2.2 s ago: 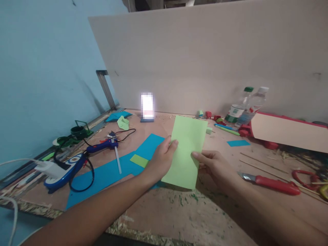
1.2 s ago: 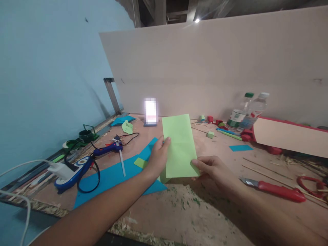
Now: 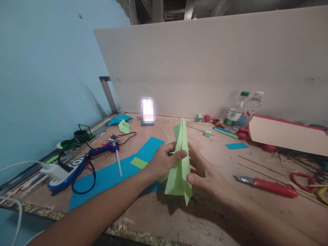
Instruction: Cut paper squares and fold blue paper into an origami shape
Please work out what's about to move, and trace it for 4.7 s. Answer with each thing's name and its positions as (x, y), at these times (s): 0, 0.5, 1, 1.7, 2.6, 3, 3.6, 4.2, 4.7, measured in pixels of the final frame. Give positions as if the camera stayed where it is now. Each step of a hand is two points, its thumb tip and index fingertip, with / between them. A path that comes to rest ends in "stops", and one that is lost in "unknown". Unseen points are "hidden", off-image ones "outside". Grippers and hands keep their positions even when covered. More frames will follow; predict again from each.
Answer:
light green paper sheet: (180, 164) (186, 161) (190, 145) (190, 144) (192, 145) (190, 151) (184, 147) (189, 148) (192, 157)
left hand: (192, 151)/(190, 152) (195, 163)/(194, 159) (176, 146)/(174, 138) (170, 138)/(168, 134) (177, 147)/(183, 146) (185, 155)/(187, 155) (172, 137)/(173, 134) (182, 149)/(185, 150) (190, 155)/(188, 159)
right hand: (186, 175)/(183, 138) (181, 180)/(179, 145) (203, 145)/(203, 144) (206, 146)/(204, 141) (201, 153)/(195, 142) (198, 156)/(192, 155) (201, 148)/(200, 152) (198, 145)/(192, 140) (192, 153)/(187, 141)

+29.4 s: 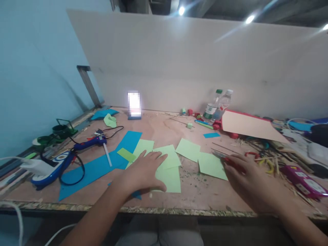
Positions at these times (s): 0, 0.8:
light green paper square: (213, 165) (202, 151)
left hand: (167, 188)/(168, 156) (162, 184)/(162, 180)

